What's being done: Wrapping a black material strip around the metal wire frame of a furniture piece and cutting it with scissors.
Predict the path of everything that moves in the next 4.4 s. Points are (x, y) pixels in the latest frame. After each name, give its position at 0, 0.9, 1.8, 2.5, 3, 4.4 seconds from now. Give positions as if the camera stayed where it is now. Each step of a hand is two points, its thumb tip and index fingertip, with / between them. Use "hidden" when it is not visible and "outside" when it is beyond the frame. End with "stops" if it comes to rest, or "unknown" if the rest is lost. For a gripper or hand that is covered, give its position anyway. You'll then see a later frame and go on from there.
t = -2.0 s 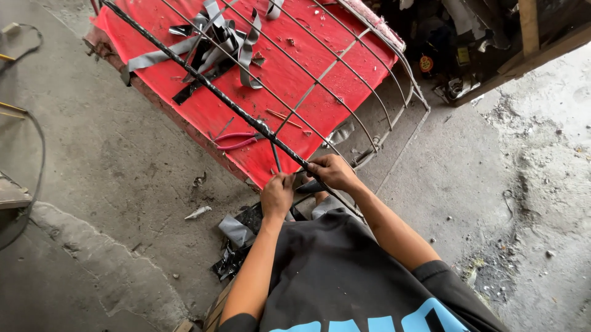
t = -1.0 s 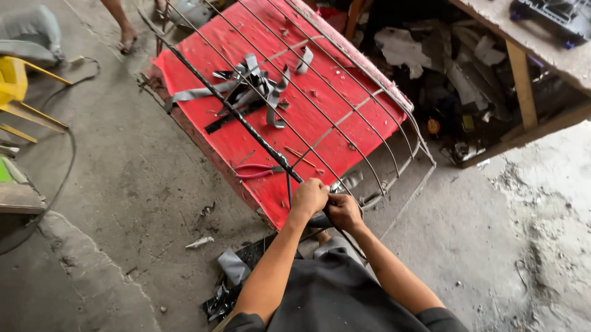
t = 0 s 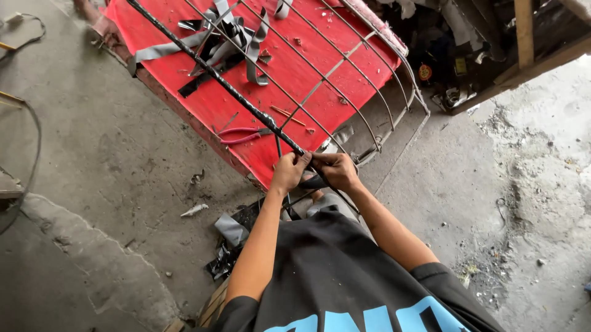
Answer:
black and grey material strip: (307, 161) (293, 194) (299, 174) (304, 164) (304, 162) (302, 178)
left hand: (313, 153)/(305, 166) (281, 202)/(283, 213) (292, 182)/(292, 183) (307, 162)/(309, 166) (303, 159)/(301, 166) (297, 190)/(300, 202)

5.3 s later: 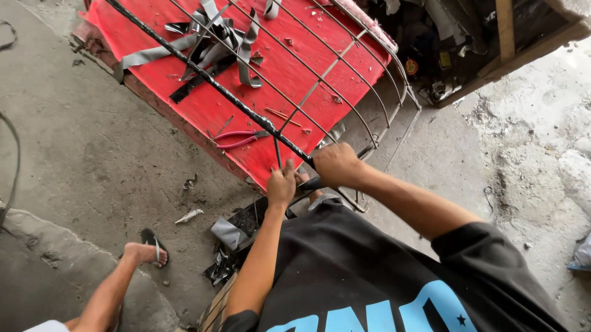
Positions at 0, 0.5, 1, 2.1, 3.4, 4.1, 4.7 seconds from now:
black and grey material strip: (307, 168) (313, 174) (314, 178) (314, 169) (324, 189) (319, 182) (314, 177)
left hand: (293, 161)/(301, 180) (309, 181)/(321, 192) (310, 189)/(324, 204) (316, 166)/(319, 171) (332, 177)/(318, 184) (322, 185)/(317, 191) (303, 182)/(305, 181)
right hand: (326, 174)/(328, 173) (322, 175)/(319, 156) (319, 175)/(311, 157) (310, 174)/(318, 164) (323, 195)/(328, 189) (317, 172)/(312, 175) (313, 177)/(315, 178)

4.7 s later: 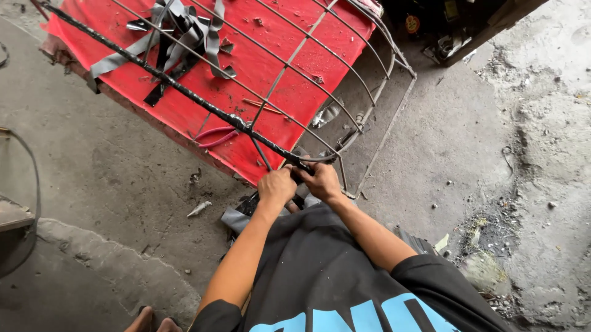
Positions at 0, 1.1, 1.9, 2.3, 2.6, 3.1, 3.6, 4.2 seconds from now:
black and grey material strip: (298, 168) (312, 174) (304, 170) (310, 174) (310, 178) (311, 173) (321, 178) (317, 176)
left hand: (288, 174)/(291, 172) (314, 157)/(314, 165) (310, 175)/(306, 168) (316, 181)/(315, 191) (311, 189)/(312, 196) (302, 170)/(300, 173) (320, 172)/(316, 184) (316, 176)/(318, 180)
right hand: (294, 170)/(299, 170) (312, 170)/(314, 172) (317, 176)/(309, 165) (316, 174)/(306, 168) (317, 174)/(310, 167) (311, 165)/(309, 173) (322, 180)/(317, 176) (323, 179)/(316, 171)

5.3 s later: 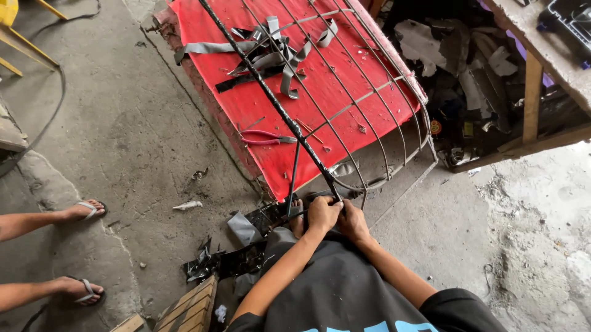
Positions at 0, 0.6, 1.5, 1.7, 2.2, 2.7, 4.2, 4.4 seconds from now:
black and grey material strip: (266, 63) (266, 63) (260, 60) (259, 55) (260, 72) (262, 58) (326, 195) (327, 191)
left hand: (343, 204)/(337, 202) (340, 205)/(341, 199) (249, 71)/(245, 75) (243, 66)/(240, 69) (249, 83)/(243, 86) (243, 41)/(243, 55) (326, 194)/(313, 196) (322, 185)/(318, 189)
right hand: (339, 209)/(339, 206) (344, 207)/(338, 206) (339, 219)/(336, 221) (340, 220)/(337, 215) (340, 204)/(335, 203) stops

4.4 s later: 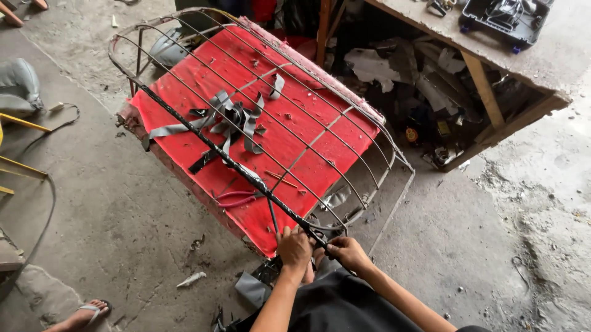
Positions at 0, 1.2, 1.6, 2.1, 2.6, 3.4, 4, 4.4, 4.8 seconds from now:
black and grey material strip: (314, 240) (338, 258) (306, 257) (328, 244) (327, 255) (327, 255) (340, 266) (324, 258) (330, 252)
left hand: (307, 235)/(305, 239) (334, 254)/(334, 277) (282, 267)/(276, 266) (327, 243)/(318, 248) (325, 261)/(324, 273) (324, 257)/(325, 261) (340, 250)/(341, 268) (318, 264)/(324, 285) (324, 252)/(329, 257)
right hand: (327, 246)/(326, 247) (329, 249)/(328, 252) (329, 250)/(323, 240) (331, 249)/(327, 241) (331, 250)/(328, 240) (329, 254)/(327, 249) (345, 293)/(352, 288) (343, 255)/(335, 245) (328, 249)/(325, 246)

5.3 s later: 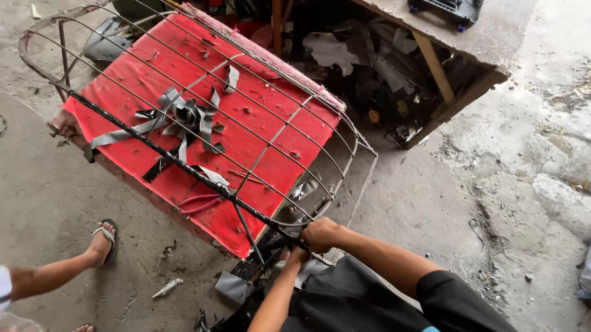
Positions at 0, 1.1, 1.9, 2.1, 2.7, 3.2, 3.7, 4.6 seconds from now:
black and grey material strip: (305, 247) (300, 264) (298, 259) (305, 263) (307, 258) (307, 260) (309, 263) (309, 253)
left hand: (299, 226)/(303, 231) (301, 269)/(302, 275) (287, 259)/(287, 260) (305, 245)/(303, 264) (310, 261)/(310, 260) (303, 259)/(294, 261) (313, 270)/(320, 283) (299, 240)/(304, 248)
right hand: (310, 250)/(312, 244) (309, 253)/(299, 243) (309, 258)/(313, 262) (309, 272)/(312, 280) (314, 259)/(318, 246) (317, 260)/(315, 259) (311, 259)/(312, 258) (316, 263)/(311, 259)

